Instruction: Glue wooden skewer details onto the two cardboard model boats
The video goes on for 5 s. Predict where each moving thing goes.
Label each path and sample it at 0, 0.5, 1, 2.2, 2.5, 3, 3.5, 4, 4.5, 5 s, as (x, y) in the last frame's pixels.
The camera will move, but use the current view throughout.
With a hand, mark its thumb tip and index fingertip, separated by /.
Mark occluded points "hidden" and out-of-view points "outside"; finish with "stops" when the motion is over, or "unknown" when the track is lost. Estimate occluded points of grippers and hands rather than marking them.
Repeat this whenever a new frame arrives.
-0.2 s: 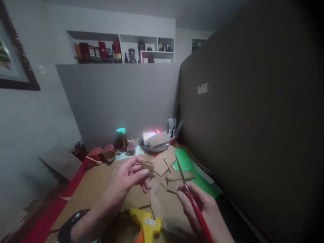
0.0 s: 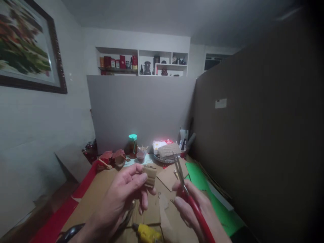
small cardboard piece: (149, 178) (151, 181) (150, 177) (150, 180) (153, 186) (153, 184) (151, 187) (153, 188) (147, 192) (151, 191)
red-handled scissors: (186, 193) (171, 208) (170, 209) (170, 210) (171, 212) (175, 212) (175, 214) (173, 213) (173, 216) (173, 212)
left hand: (151, 173)/(150, 177) (152, 176)/(152, 185) (154, 178)/(151, 182) (154, 177)/(155, 189) (158, 183)/(158, 196) (155, 180)/(153, 190) (153, 181)/(151, 191) (158, 186)/(157, 195) (153, 188)/(147, 196) (159, 188)/(157, 197)
right hand: (171, 196)/(172, 194) (155, 211)/(158, 203) (158, 216)/(156, 206) (159, 209)/(168, 221) (158, 209)/(167, 218) (161, 211)/(174, 222) (161, 211)/(174, 225) (160, 213)/(168, 219) (162, 215)/(176, 226) (160, 216)/(176, 222)

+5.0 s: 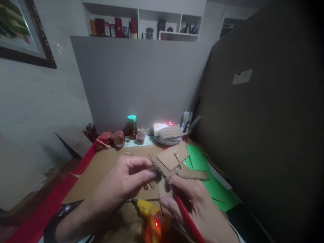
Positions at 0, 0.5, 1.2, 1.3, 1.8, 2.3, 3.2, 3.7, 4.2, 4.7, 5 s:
small cardboard piece: (151, 175) (150, 174) (152, 170) (152, 172) (153, 173) (156, 176) (162, 175) (165, 177) (168, 181) (173, 189) (174, 190)
red-handled scissors: (175, 196) (176, 196) (174, 194) (175, 194) (178, 199) (178, 198) (179, 193) (179, 192) (192, 174) (192, 184) (191, 186)
left hand: (160, 171)/(158, 181) (155, 165)/(147, 173) (160, 170)/(156, 180) (159, 174)/(156, 183) (157, 178)/(152, 190) (162, 179)/(154, 189) (165, 171)/(162, 178) (167, 173)/(160, 187) (175, 185)/(168, 194) (174, 187)/(168, 195) (175, 184)/(169, 195)
right hand: (161, 198)/(178, 205) (164, 195)/(182, 207) (160, 199)/(178, 204) (161, 201)/(179, 206) (166, 203)/(184, 209) (165, 200)/(184, 208) (167, 190)/(182, 203) (163, 192)/(175, 200) (180, 174)/(188, 195) (177, 186)/(184, 199) (175, 188)/(185, 202)

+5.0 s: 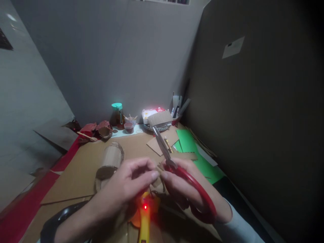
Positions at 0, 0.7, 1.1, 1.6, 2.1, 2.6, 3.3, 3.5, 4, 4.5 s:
small cardboard piece: (158, 175) (140, 153) (141, 154) (142, 154) (142, 155) (142, 163) (136, 153) (129, 146) (154, 174) (154, 164)
red-handled scissors: (175, 169) (160, 180) (162, 179) (162, 179) (163, 179) (162, 180) (163, 182) (170, 167) (172, 166) (175, 166)
left hand: (158, 169)/(153, 180) (143, 151)/(142, 156) (144, 153)/(144, 160) (145, 153)/(145, 159) (145, 153)/(145, 160) (148, 157)/(147, 168) (138, 151)/(133, 159) (133, 147)/(131, 152) (159, 174)/(153, 185) (159, 164)/(153, 169)
right hand: (159, 172)/(169, 185) (138, 191)/(152, 182) (141, 187)/(154, 182) (144, 178)/(156, 188) (147, 176)/(156, 190) (145, 183)/(161, 189) (150, 183)/(166, 195) (156, 165)/(170, 178) (157, 176)/(164, 184) (158, 170)/(165, 177)

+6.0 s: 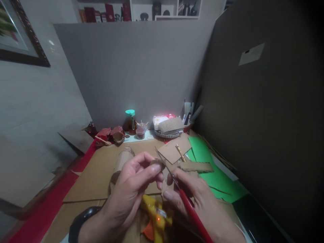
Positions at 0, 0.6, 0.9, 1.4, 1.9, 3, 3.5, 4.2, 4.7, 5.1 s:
small cardboard piece: (158, 164) (158, 166) (157, 168) (157, 170) (158, 171) (164, 169) (165, 173) (166, 172) (166, 174) (166, 171)
red-handled scissors: hidden (182, 190) (183, 194) (180, 194) (184, 194) (186, 175) (190, 172) (178, 178) (178, 183) (175, 184)
left hand: (163, 165)/(159, 170) (162, 165)/(158, 172) (160, 167)/(155, 173) (161, 169)/(159, 178) (160, 167)/(157, 179) (164, 166)/(163, 169) (165, 166)/(162, 173) (165, 168)/(163, 174) (164, 169)/(160, 181) (165, 169)/(161, 175)

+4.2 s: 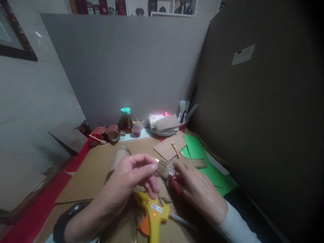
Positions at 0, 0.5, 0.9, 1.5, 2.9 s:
small cardboard piece: (162, 169) (162, 170) (162, 168) (159, 169) (121, 179)
red-handled scissors: (174, 175) (174, 179) (171, 181) stops
left hand: (161, 164)/(159, 171) (160, 166)/(156, 177) (161, 165)/(157, 171) (158, 167)/(153, 172) (123, 178)/(122, 184)
right hand: (178, 177)/(176, 176) (178, 179)/(178, 182) (177, 180)/(175, 182) (173, 182)/(170, 182) (196, 148)/(199, 158)

